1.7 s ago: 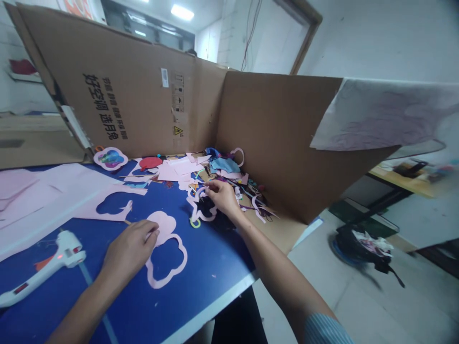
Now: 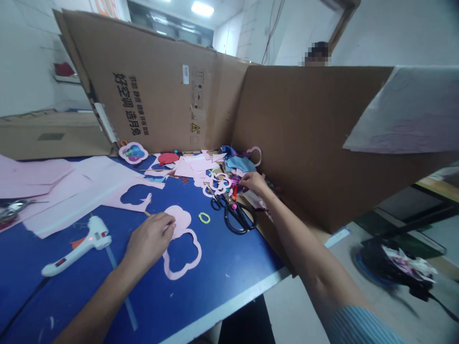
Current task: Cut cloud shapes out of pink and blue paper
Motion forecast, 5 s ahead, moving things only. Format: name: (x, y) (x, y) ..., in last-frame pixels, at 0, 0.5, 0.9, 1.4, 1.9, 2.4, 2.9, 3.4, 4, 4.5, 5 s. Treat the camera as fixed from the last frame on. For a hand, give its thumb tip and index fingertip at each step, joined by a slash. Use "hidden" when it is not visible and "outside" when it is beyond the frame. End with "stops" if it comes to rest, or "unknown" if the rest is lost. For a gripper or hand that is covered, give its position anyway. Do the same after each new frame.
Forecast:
round light blue piece: hidden hidden (164, 223) (140, 207) (142, 210) stops
pink cloud-shaped outline ring: (182, 253) (182, 253) (182, 253) (182, 253) (182, 253) (184, 257) (185, 262) (191, 267) (192, 267) (191, 267) (187, 192)
left hand: (172, 223)/(175, 226) (172, 219)/(177, 217) (158, 204)/(170, 201) (130, 200)/(136, 190) (130, 202)/(138, 193) stops
right hand: (239, 179)/(242, 176) (237, 163)/(242, 165) (162, 209)/(167, 206) (194, 207)/(193, 206) (189, 214)/(185, 211) (186, 243)/(186, 234) (191, 247)/(192, 242) (191, 247)/(192, 242) (195, 249)/(184, 246) (195, 246)/(180, 247) (196, 195)/(197, 187)

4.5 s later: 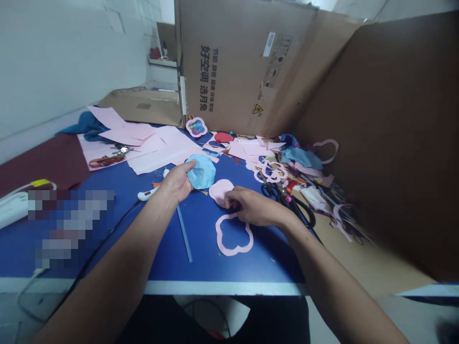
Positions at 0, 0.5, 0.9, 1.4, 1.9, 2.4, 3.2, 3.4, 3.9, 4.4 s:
round light blue piece: (201, 172) (202, 172) (202, 172) (203, 173) (202, 173) (214, 176) (191, 158) (189, 157) (195, 160) (218, 181)
solid pink paper cloud: (222, 192) (222, 192) (223, 193) (223, 194) (224, 193) (223, 181) (202, 162) (198, 161) (205, 164) (226, 187)
solid pink paper cloud: hidden hidden hidden hidden hidden (227, 199) (220, 193) (217, 195) (256, 150) (243, 148)
pink cloud-shaped outline ring: (235, 233) (239, 168) (239, 172) stops
left hand: (196, 162)/(202, 157) (197, 162)/(203, 156) (196, 161)/(202, 155) (197, 163)/(203, 157) (198, 163)/(204, 159) (217, 167)/(221, 168) (199, 160)/(194, 153) (196, 160)/(192, 152) (202, 163)/(198, 154) (229, 182)/(224, 175)
right hand: (243, 216)/(229, 211) (251, 171)/(252, 165) (225, 200)/(235, 192) (229, 197)/(230, 192) (227, 193)/(232, 192) (222, 180)/(231, 185) (223, 194)/(230, 189) (222, 194)/(228, 193) (272, 150)/(274, 147) (223, 183)/(232, 184)

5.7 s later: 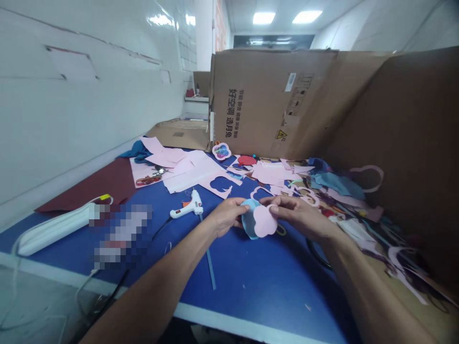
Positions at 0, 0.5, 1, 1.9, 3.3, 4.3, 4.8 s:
round light blue piece: (251, 219) (254, 215) (251, 222) (251, 209) hidden (251, 218) (251, 217)
solid pink paper cloud: (265, 221) (258, 238) (262, 242) (258, 265) (257, 217) (250, 213) (249, 213)
light blue fabric scrap: (336, 184) (336, 184) (336, 184) (336, 184) (336, 184) (336, 184) (333, 153)
left hand: (256, 207)/(256, 209) (263, 217)/(263, 211) (251, 222)/(254, 216) (247, 224)/(251, 217) (246, 203)/(246, 193) (256, 208)/(247, 214) (256, 207)/(248, 214)
right hand: (272, 207)/(274, 212) (263, 225)/(265, 227) (260, 231)/(263, 232) (253, 260)/(252, 250) (262, 206)/(261, 208) (336, 195)/(339, 190) (341, 160)/(345, 153)

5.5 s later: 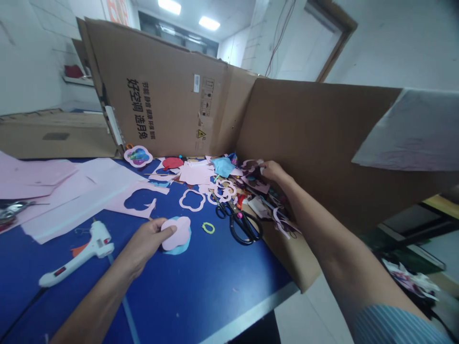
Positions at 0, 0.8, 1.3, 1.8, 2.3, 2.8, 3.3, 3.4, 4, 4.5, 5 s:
solid pink paper cloud: (176, 233) (179, 223) (202, 203) (200, 206) (182, 232) (181, 234) (180, 235) stops
left hand: (182, 227)/(177, 232) (182, 219)/(177, 220) (167, 232)/(176, 229) (175, 240)/(182, 230) (158, 227)/(166, 224) (155, 230)/(167, 227) (155, 230)/(167, 229) (155, 231)/(167, 230) (167, 243)/(175, 247) (175, 244)/(180, 249) (163, 242)/(171, 245)
right hand: (254, 173)/(256, 170) (181, 222)/(191, 221) (205, 204)/(208, 203) (203, 207)/(205, 202) (186, 234)/(185, 213) (187, 233)/(183, 217) (185, 231)/(183, 220) (185, 231)/(182, 219) (195, 224)/(187, 218) (201, 229)/(189, 236) (194, 243)/(185, 252)

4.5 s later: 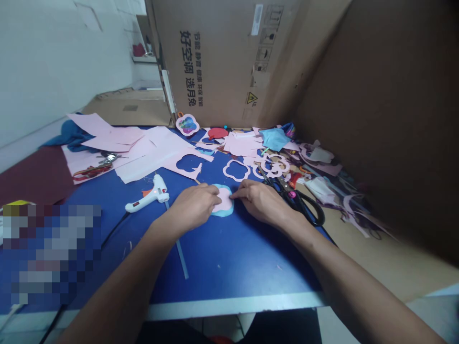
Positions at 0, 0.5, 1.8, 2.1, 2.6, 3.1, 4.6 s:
left hand: (217, 204)/(220, 210) (205, 200)/(212, 205) (216, 203)/(223, 209) (216, 203)/(220, 210) (212, 205)/(220, 210) unknown
right hand: (243, 197)/(229, 200) (235, 207)/(225, 213) (236, 206)/(222, 210) (237, 207)/(226, 212) (252, 181)/(240, 181) (241, 180)/(237, 169) (242, 175)/(242, 181)

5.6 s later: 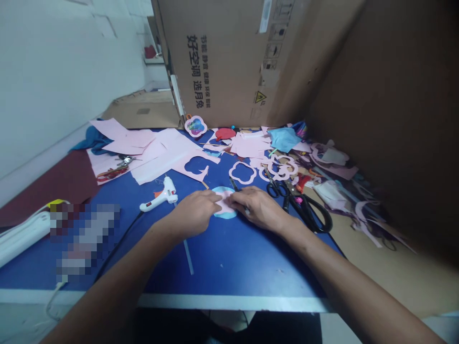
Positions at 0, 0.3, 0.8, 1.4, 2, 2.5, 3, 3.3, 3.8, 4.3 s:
slim pen: (239, 193) (239, 193) (239, 193) (239, 191) (257, 174) (260, 178) (255, 177) (253, 174) (235, 177) (233, 179)
left hand: (210, 213)/(223, 213) (222, 219)/(230, 212) (224, 220)/(230, 212) (229, 216)/(232, 207) (230, 219)/(232, 207) (231, 220)/(232, 208) (233, 218)/(234, 208) (236, 221)/(234, 208) (237, 221)/(237, 203) (238, 221)/(238, 206)
right hand: (234, 203)/(232, 209) (233, 203)/(231, 209) (232, 203)/(231, 207) (233, 201)/(227, 204) (252, 171)/(246, 172) (245, 175)/(248, 183) (245, 170)/(250, 179) (237, 174)/(246, 180) (223, 180)/(226, 185) (222, 181)/(225, 185)

